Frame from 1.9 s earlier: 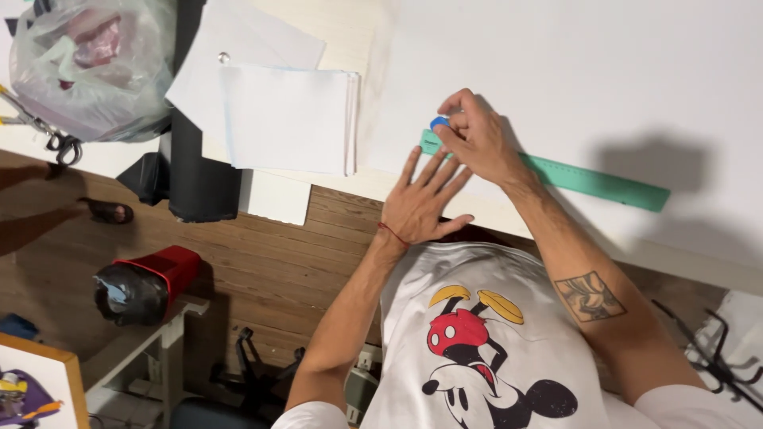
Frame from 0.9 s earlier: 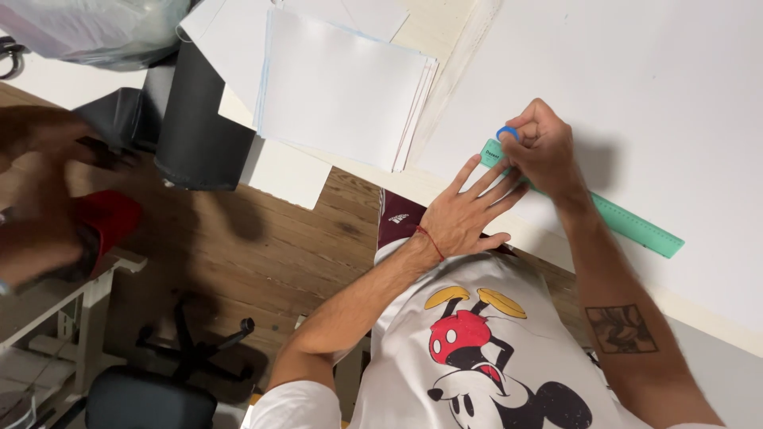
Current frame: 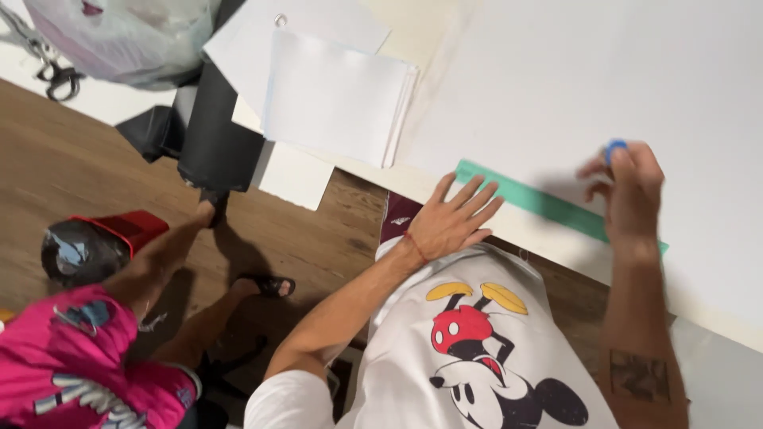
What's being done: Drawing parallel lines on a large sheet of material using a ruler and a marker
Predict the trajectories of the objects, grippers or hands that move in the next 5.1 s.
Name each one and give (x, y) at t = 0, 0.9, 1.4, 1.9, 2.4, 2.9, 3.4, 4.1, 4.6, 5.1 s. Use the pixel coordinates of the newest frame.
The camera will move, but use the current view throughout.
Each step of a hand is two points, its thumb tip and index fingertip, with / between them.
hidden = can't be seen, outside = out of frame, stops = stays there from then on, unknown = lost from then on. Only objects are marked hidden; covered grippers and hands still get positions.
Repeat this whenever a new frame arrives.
green plastic ruler: (558, 211) (677, 289) outside outside outside outside outside outside outside outside
blue tailor's chalk: (615, 150) hidden hidden hidden outside hidden hidden outside outside hidden
left hand: (494, 235)/(503, 199) (541, 276)/(538, 269) (659, 417)/(679, 402) outside outside outside outside outside outside outside

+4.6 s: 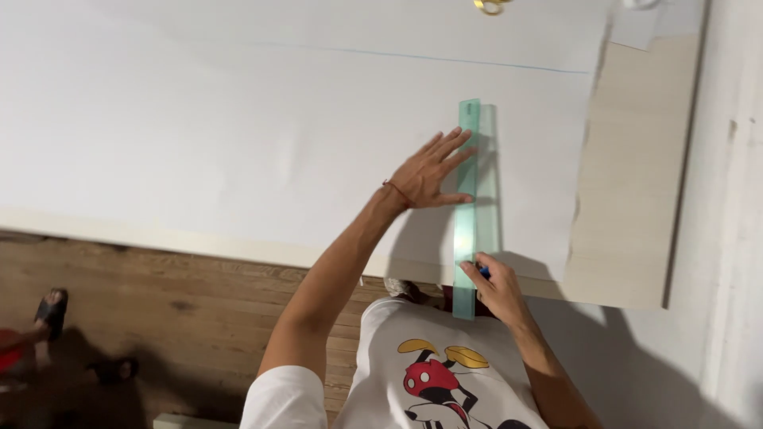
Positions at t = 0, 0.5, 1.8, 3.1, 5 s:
green plastic ruler: (466, 210) (487, 163) (485, 174) (487, 165) (473, 163)
blue tailor's chalk: (484, 273) hidden hidden (555, 208) hidden
left hand: (473, 201)/(477, 145) (492, 166)/(500, 116) (490, 181)/(496, 113) (492, 179)/(497, 109) (476, 175)/(479, 110)
right hand: (464, 264)/(465, 276) (490, 272)/(488, 252) (479, 271)/(482, 253) (554, 211)/(558, 204) (522, 124)/(527, 124)

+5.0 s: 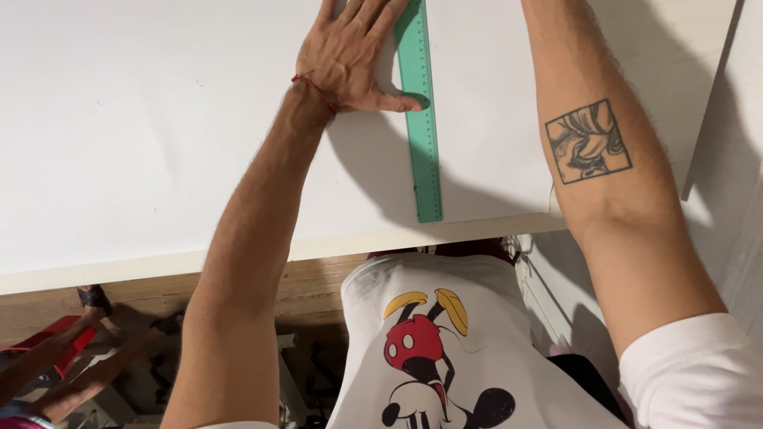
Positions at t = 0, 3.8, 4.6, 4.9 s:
green plastic ruler: (417, 89) (406, 101) (324, 94) (328, 95)
blue tailor's chalk: hidden (513, 253) (363, 236) (364, 234)
left hand: (425, 110)/outside (415, 119)/(388, 1) (326, 116)/outside (329, 120)/outside
right hand: (479, 4)/(488, 1) (513, 263)/(516, 248) (362, 236)/(371, 233) (364, 236)/(374, 233)

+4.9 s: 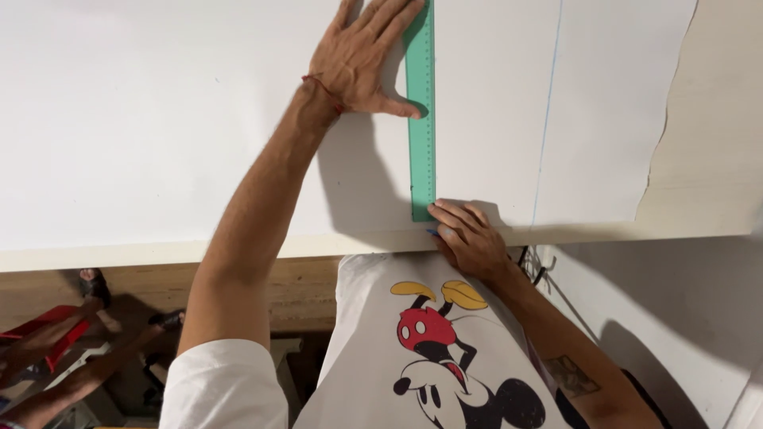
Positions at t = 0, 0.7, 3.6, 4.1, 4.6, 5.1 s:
green plastic ruler: (421, 98) (420, 105) hidden (302, 142) (319, 110) (325, 107)
blue tailor's chalk: (432, 231) (432, 236) (513, 217) (387, 264) (364, 253) (340, 241)
right hand: (432, 233)/(442, 232) (431, 238)/(438, 233) (514, 226)/(519, 215) (386, 270)/(385, 255) (344, 243)/(350, 236) (334, 247)/(351, 240)

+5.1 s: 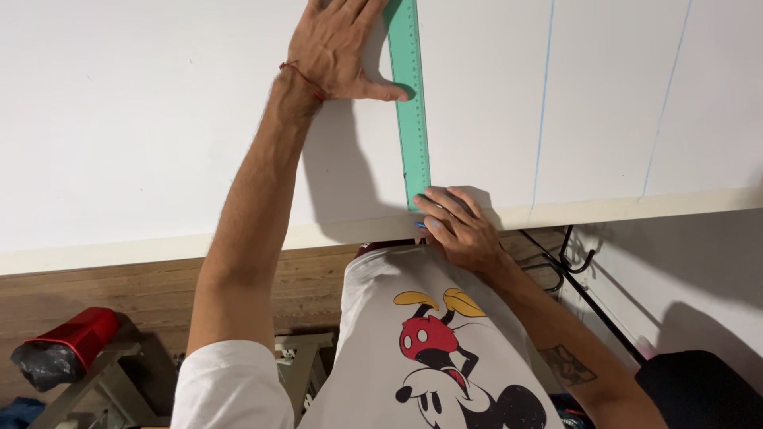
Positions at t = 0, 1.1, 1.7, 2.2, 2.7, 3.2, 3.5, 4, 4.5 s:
green plastic ruler: (408, 81) (406, 79) (410, 83) (403, 73) (397, 68) (396, 68) (406, 69) (378, 82) (286, 110)
blue tailor's chalk: (422, 226) (418, 222) (423, 225) (458, 30) (448, 89) (441, 135) (438, 158) (492, 225) (375, 253)
right hand: (418, 233)/(432, 225) (422, 223)/(432, 225) (422, 225)/(433, 223) (458, 35)/(469, 29) unknown

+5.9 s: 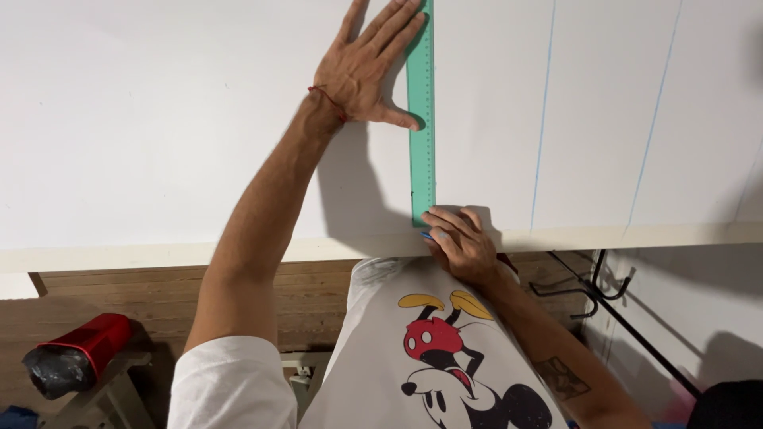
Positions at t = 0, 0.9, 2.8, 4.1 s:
blue tailor's chalk: (427, 236) (429, 236) outside (447, 199)
left hand: (423, 133)/(421, 15) (424, 135)/(423, 17) (418, 132)/(423, 10) (421, 130)/(406, 43)
right hand: (428, 235)/(434, 235) (431, 235)/(434, 234) outside/(447, 2) (445, 207)/(452, 203)

